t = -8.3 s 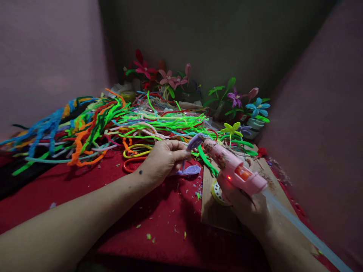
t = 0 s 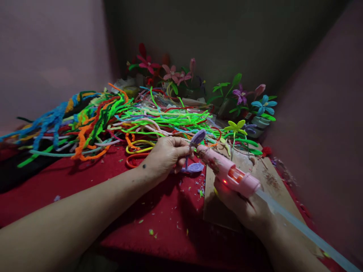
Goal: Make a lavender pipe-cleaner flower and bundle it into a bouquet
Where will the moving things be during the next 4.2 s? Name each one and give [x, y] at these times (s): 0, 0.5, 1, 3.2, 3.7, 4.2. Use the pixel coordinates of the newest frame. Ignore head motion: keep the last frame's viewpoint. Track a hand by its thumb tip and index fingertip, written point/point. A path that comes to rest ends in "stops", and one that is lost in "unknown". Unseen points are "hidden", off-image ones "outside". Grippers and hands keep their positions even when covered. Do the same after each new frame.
pink hot glue gun: hidden hidden [237, 164] [231, 168] [230, 169] [245, 161]
lavender pipe-cleaner flower bud: [197, 139] [197, 139] [198, 140] [198, 139] [198, 138] [193, 133]

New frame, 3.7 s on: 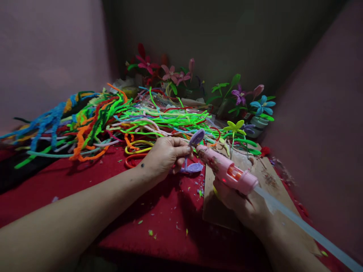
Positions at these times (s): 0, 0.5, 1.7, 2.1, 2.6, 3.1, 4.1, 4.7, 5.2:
pink hot glue gun: [227, 170] [241, 162] [282, 190] stops
lavender pipe-cleaner flower bud: [196, 138] [191, 134] [192, 131] [192, 131] [198, 140] [198, 139] [204, 141] [208, 149] [209, 151]
lavender pipe-cleaner petal: [194, 168] [194, 168] [194, 168] [190, 169] [207, 148] [211, 144] [214, 146] hidden hidden
left hand: [196, 150]/[190, 155] [192, 144]/[189, 149] [193, 143]/[188, 147] [193, 143]/[189, 149] [197, 155]/[198, 154] [200, 154]/[204, 153] [203, 152]/[202, 152] [203, 158]/[202, 159] [200, 158]/[204, 162]
right hand: [215, 180]/[207, 157] [228, 172]/[224, 153] [237, 180]/[229, 174] [205, 169]/[197, 170] [215, 152]/[206, 150] [204, 157]/[203, 150] [204, 159]/[200, 153] [203, 160]/[198, 154] [206, 160]/[199, 156]

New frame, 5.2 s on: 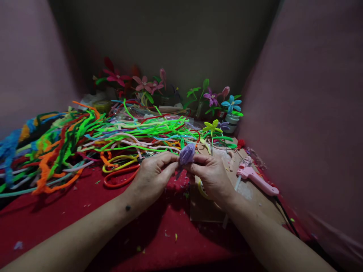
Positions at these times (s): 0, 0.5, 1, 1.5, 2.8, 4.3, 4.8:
lavender pipe-cleaner flower bud: [187, 155] [186, 153] [188, 158] [191, 155] [187, 143] [180, 160] [176, 161]
left hand: [179, 163]/[184, 167] [182, 162]/[183, 166] [183, 166]/[178, 168] [184, 165]/[182, 168] [174, 154]/[168, 153] [171, 162]/[176, 161] [171, 162]/[173, 161]
right hand: [183, 164]/[178, 161] [184, 164]/[179, 162] [183, 170]/[180, 168] [186, 169]/[184, 170] [187, 151]/[183, 149] [190, 161]/[181, 159] [185, 162]/[179, 163]

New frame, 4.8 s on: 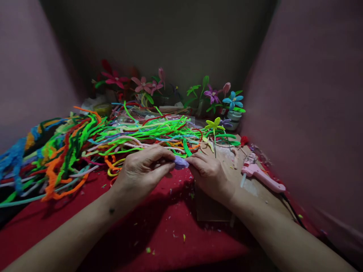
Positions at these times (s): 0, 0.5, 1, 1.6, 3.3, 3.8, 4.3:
lavender pipe-cleaner flower bud: [180, 162] [181, 161] [176, 163] [177, 161] [189, 143] [186, 145] [184, 147]
left hand: [175, 164]/[178, 163] [173, 162]/[176, 162] [170, 159]/[170, 157] [171, 157]/[172, 150] unknown
right hand: [189, 163]/[183, 163] [189, 164]/[183, 165] [185, 165]/[184, 175] [184, 168]/[186, 177] [192, 156]/[195, 155] [191, 158]/[189, 154] [186, 159]/[187, 161]

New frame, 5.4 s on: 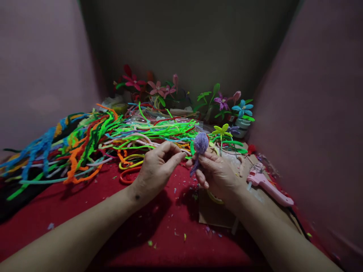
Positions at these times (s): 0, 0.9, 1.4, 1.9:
lavender pipe-cleaner flower bud: [201, 144] [191, 153] [196, 153] [191, 156]
left hand: [186, 154]/[183, 159] [190, 163]/[189, 165] [177, 146]/[166, 160] [183, 154]/[180, 145]
right hand: [198, 157]/[194, 159] [188, 164]/[180, 168] [197, 160]/[192, 167] [198, 162]/[189, 158]

